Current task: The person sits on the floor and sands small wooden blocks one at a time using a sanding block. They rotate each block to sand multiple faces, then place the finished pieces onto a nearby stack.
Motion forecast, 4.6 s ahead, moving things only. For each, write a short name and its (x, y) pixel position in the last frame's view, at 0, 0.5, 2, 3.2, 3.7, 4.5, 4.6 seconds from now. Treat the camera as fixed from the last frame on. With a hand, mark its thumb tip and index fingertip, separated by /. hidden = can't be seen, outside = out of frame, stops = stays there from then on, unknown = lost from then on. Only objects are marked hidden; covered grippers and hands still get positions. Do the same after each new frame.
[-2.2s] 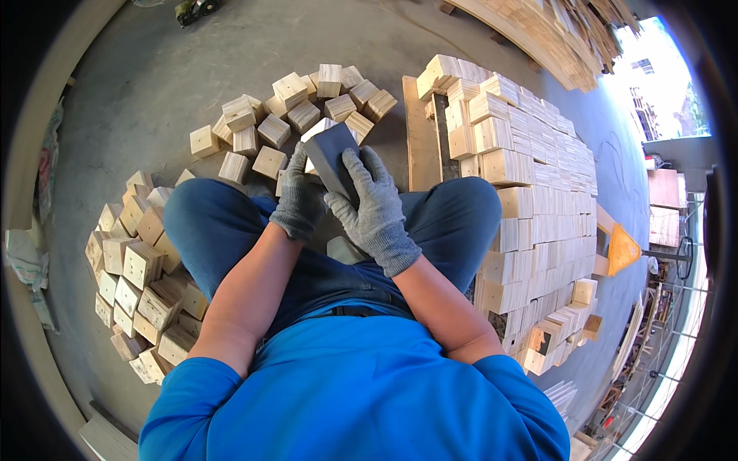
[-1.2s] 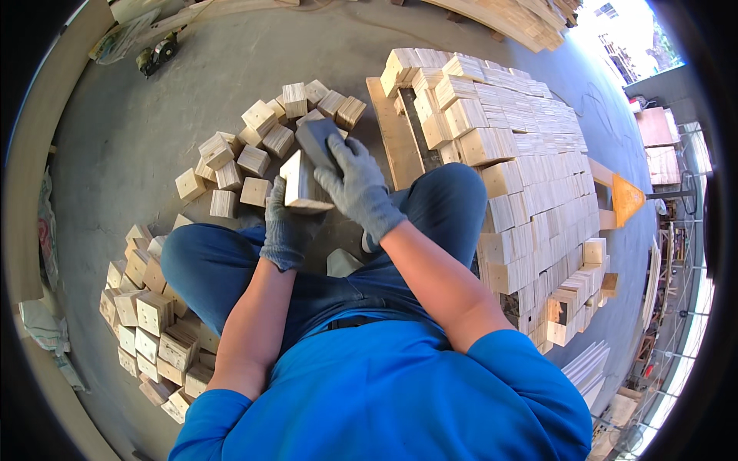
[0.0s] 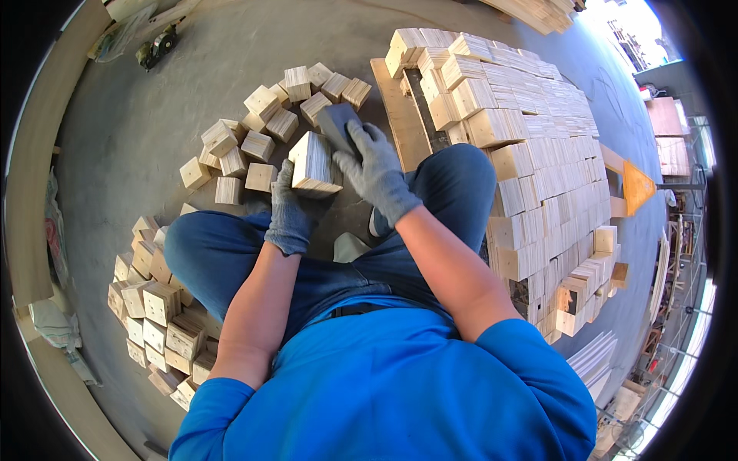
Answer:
dark gray sanding block: (343, 131) (346, 121) (375, 129) (342, 134) (342, 168) (352, 126) (356, 124)
light plywood cube: (315, 165) (323, 163) (328, 165) (319, 166) (309, 165) (332, 166) (333, 168)
left hand: (284, 161)/(313, 154) (292, 158)/(322, 155) (295, 155)/(325, 149) (295, 161)/(318, 158) (287, 161)/(315, 159) (302, 160)/(330, 158) (306, 160)/(332, 157)
right hand: (338, 156)/(352, 124) (343, 140)/(358, 113) (377, 131)/(382, 119) (340, 154)/(355, 127) (342, 200)/(357, 162) (350, 152)/(365, 124) (353, 143)/(368, 120)

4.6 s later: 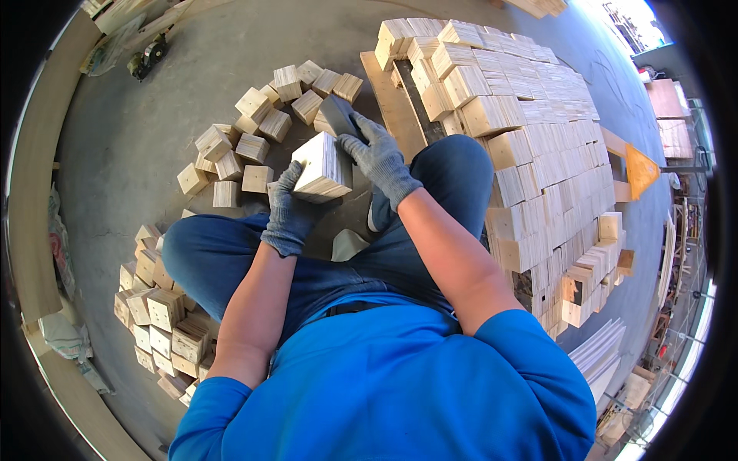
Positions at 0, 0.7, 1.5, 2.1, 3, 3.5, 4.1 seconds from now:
dark gray sanding block: (341, 121) (351, 120) (329, 145) (347, 132) (350, 143) (356, 141) (353, 149)
light plywood cube: (322, 167) (319, 171) (319, 171) (310, 169) (320, 184) (310, 180) (300, 174)
left hand: (293, 161)/(320, 156) (283, 164)/(322, 155) (333, 185)/(293, 138) (315, 178)/(282, 144) (314, 195)/(304, 148) (298, 191)/(297, 151) (281, 184)/(290, 151)
right hand: (340, 141)/(354, 116) (348, 134)/(358, 118) (337, 169)/(345, 132) (354, 142)/(358, 125) (371, 157)/(369, 135) (362, 146)/(363, 135) (358, 156)/(359, 144)

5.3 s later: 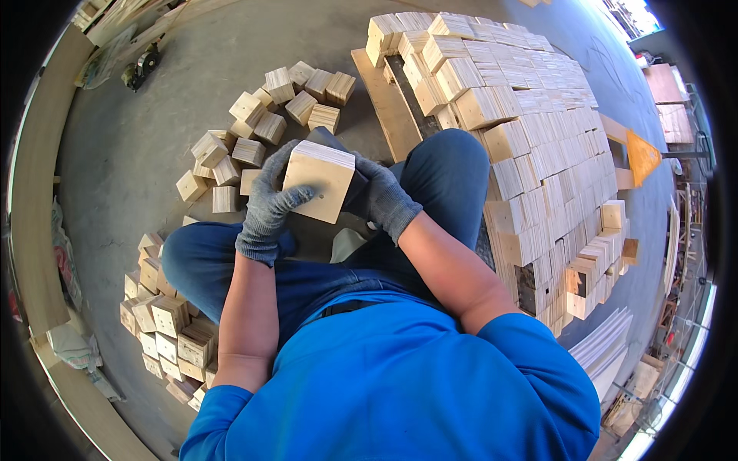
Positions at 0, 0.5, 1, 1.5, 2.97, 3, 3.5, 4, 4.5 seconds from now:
dark gray sanding block: (341, 156) (340, 148) (356, 135) (333, 143) (329, 171) (333, 167) (301, 152) (326, 146) (310, 147)
light plywood cube: (318, 181) (313, 174) (301, 179) (304, 177) (287, 164) (287, 164) (298, 168) (313, 172) (302, 172)
left hand: (313, 192)/(296, 144) (289, 180)/(312, 163) (297, 181)/(299, 159) (305, 183)/(297, 154) (298, 178)/(261, 148) (296, 177)/(260, 148) (324, 185)/(283, 148) (327, 195)/(287, 154) (323, 191)/(283, 152)
right hand: (353, 153)/(327, 155) (358, 157)/(342, 149) (368, 142)/(366, 128) (337, 155)/(343, 135) (338, 171)/(339, 157) (339, 171)/(341, 158) (315, 179)/(324, 139) (336, 169)/(345, 136) (322, 172)/(331, 134)

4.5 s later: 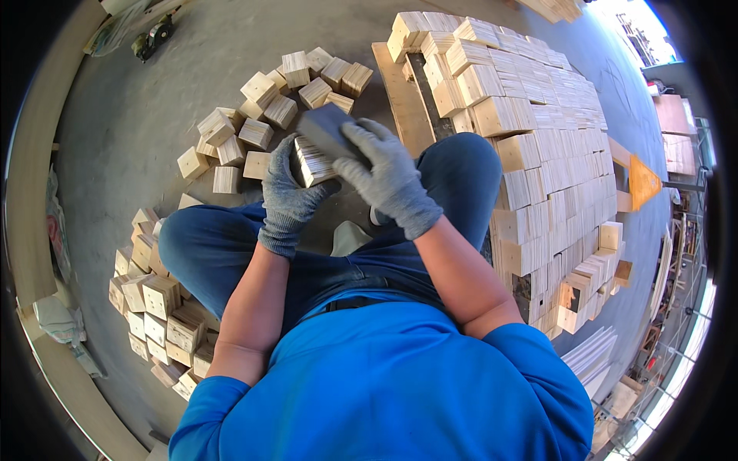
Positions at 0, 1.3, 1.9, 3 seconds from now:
dark gray sanding block: (333, 136) (534, 150) (546, 193) (551, 214)
light plywood cube: (315, 160) (331, 158) (332, 161) (349, 181)
left hand: (334, 182)/(297, 138) (328, 168)/(312, 140) (329, 169)/(300, 145) (336, 197)/(313, 137)
right hand: (339, 163)/(351, 125) (536, 156)/(541, 152) (537, 200)/(554, 198) (351, 206)/(373, 129)

